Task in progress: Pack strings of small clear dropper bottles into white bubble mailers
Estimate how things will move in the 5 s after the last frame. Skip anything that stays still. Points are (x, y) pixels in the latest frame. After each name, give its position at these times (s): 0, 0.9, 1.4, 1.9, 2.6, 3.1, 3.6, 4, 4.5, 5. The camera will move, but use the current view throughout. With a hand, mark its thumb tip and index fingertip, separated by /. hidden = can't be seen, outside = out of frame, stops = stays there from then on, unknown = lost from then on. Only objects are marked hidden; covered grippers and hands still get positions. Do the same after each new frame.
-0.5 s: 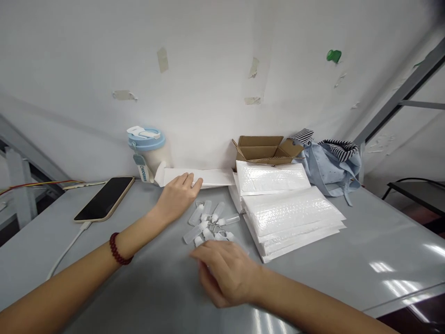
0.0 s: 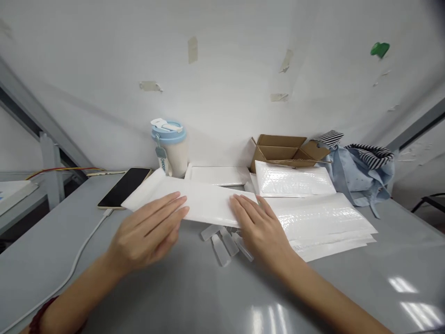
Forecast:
white bubble mailer: (195, 201) (216, 254) (192, 276) (240, 237) (239, 242) (239, 252) (233, 251) (253, 242) (248, 250) (233, 259)
small clear dropper bottle: (210, 232) (210, 232) (210, 232) (210, 232) (174, 193) hidden hidden hidden hidden hidden
small clear dropper bottle: (220, 250) (220, 250) (220, 250) (220, 250) (220, 250) (220, 250) (220, 250) (220, 250) (222, 261) (166, 200)
left hand: (173, 218)/(187, 208) (173, 251)/(189, 233) (146, 263)/(152, 254) (190, 217)/(193, 225) (161, 194)/(162, 196) (187, 223)/(198, 211) (185, 210)/(188, 216) (187, 216)/(190, 208) (214, 265)/(222, 260) (162, 196)/(158, 184)
right hand: (251, 217)/(232, 199) (232, 285)/(215, 227) (200, 326)/(205, 244) (238, 247)/(237, 207) (236, 249)/(235, 210) (231, 257)/(228, 215) (229, 263)/(223, 219) (240, 229)/(250, 197) (235, 238)/(243, 202) (226, 265)/(221, 225)

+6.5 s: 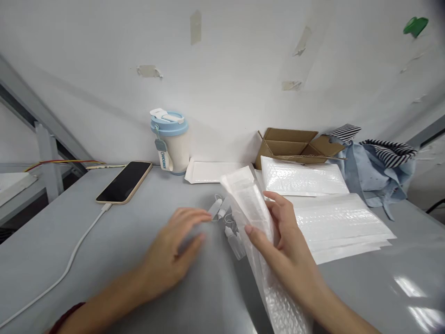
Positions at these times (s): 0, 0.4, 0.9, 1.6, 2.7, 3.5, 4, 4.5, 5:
white bubble mailer: (266, 252) (244, 251) (246, 249) (246, 258) (252, 271) (248, 283) (233, 273) (228, 294) (224, 302)
small clear dropper bottle: (235, 243) (208, 225) (171, 200) (193, 212) hidden hidden hidden hidden hidden
left hand: (201, 233)/(212, 220) (222, 269)/(229, 267) (177, 208)/(179, 203) (185, 200)/(182, 201) (203, 232)/(213, 234) (215, 252)/(207, 266) (210, 228)/(220, 221) (214, 235)/(216, 245) (215, 241)/(222, 234)
right hand: (252, 225)/(261, 195) (237, 252)/(238, 211) (236, 248)/(238, 210) (234, 253)/(235, 215) (244, 223)/(237, 213) (240, 222)/(241, 237) (238, 218)/(234, 215) (229, 228)/(227, 227) (231, 241)/(227, 236)

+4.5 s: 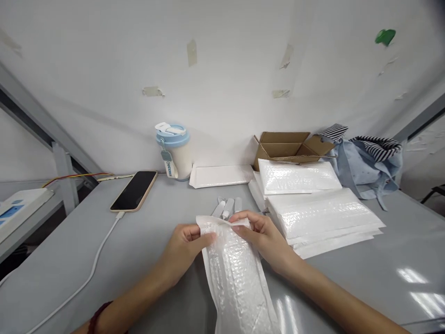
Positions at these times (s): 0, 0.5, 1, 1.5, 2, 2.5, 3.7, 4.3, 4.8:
white bubble mailer: (235, 280) (232, 287) (252, 281) (365, 193) (331, 198) (325, 199) stops
white bubble mailer: (221, 175) (221, 175) (221, 175) (221, 175) (221, 175) (221, 175) (220, 172) (213, 207) (204, 247)
left hand: (220, 233)/(222, 242) (221, 238)/(227, 232) (202, 238)/(217, 225) (240, 191)/(240, 189) (288, 189)/(284, 191) (269, 184)/(262, 190) (204, 175)/(213, 173) (185, 219)/(201, 207) (166, 217)/(179, 209)
right hand: (233, 226)/(231, 225) (235, 238)/(232, 234) (245, 230)/(232, 221) (242, 227)/(230, 238) (268, 213)/(265, 229) (249, 241)/(244, 250) (245, 258)/(234, 260) (255, 231)/(228, 215) (231, 272)/(223, 224)

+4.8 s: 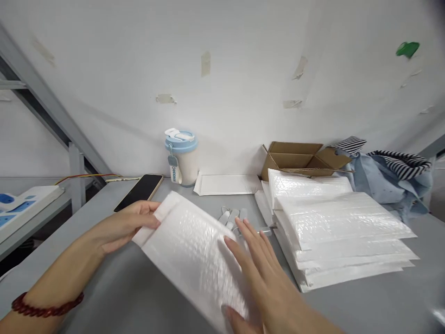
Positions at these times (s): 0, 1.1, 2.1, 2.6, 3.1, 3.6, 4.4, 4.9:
white bubble mailer: (205, 263) (244, 297) (255, 294) (263, 294) (252, 306) (254, 311) (256, 295) (260, 309)
small clear dropper bottle: (223, 219) (223, 219) (216, 210) (215, 235) hidden hidden hidden hidden
small clear dropper bottle: hidden (267, 260) (267, 260) (267, 260) (267, 260) (268, 260) (193, 250) hidden
left hand: (168, 225)/(181, 217) (210, 291)/(216, 283) (218, 214)/(216, 203) (214, 239)/(214, 249) unknown
right hand: (233, 296)/(227, 239) outside/(215, 252) (239, 313)/(222, 251) (240, 299)/(230, 247) outside/(211, 278) outside/(211, 266) (238, 302)/(222, 254) (234, 325)/(215, 268)

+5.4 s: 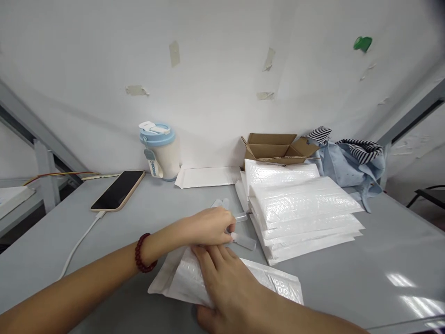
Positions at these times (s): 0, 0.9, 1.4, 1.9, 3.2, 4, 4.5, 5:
white bubble mailer: (226, 283) (231, 280) (233, 276) (236, 276) (235, 273) (242, 275) (222, 275) (209, 261)
small clear dropper bottle: (243, 241) (176, 244) hidden hidden hidden hidden hidden hidden
left hand: (230, 238)/(232, 240) (155, 257)/(152, 263) (172, 263)/(171, 269) (186, 260)/(184, 266) (199, 242)/(187, 266) unknown
right hand: (203, 314)/(190, 248) (208, 298)/(193, 249) (209, 296)/(194, 246) (211, 293)/(194, 243) (211, 286)/(196, 238) (211, 283)/(197, 238) (207, 247)/(207, 225) (202, 240)/(198, 237)

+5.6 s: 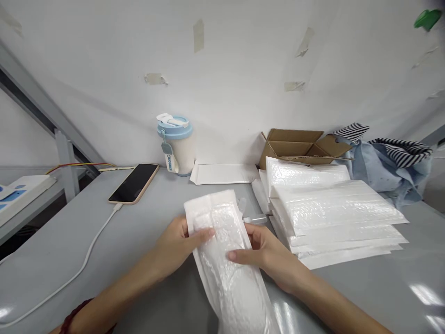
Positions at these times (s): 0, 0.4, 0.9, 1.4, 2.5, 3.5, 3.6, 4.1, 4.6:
white bubble mailer: (229, 264) (235, 261) (234, 253) (233, 258) (346, 263) (330, 174) (331, 174) (327, 173) (327, 173)
left hand: (218, 229)/(219, 228) (236, 272)/(242, 259) (236, 279)/(242, 270) (222, 246)/(218, 265) (230, 226)/(223, 243) (280, 165)/(276, 166) (268, 167)/(265, 167) (220, 186)/(221, 179) (202, 184)/(212, 180)
right hand: (228, 253)/(222, 238) (233, 235)/(233, 234) (240, 225)/(238, 219) (225, 264)/(223, 236) (246, 226)/(226, 243) (243, 220)/(228, 252) (244, 221)/(229, 253) (248, 216)/(231, 248) (249, 219)/(236, 245)

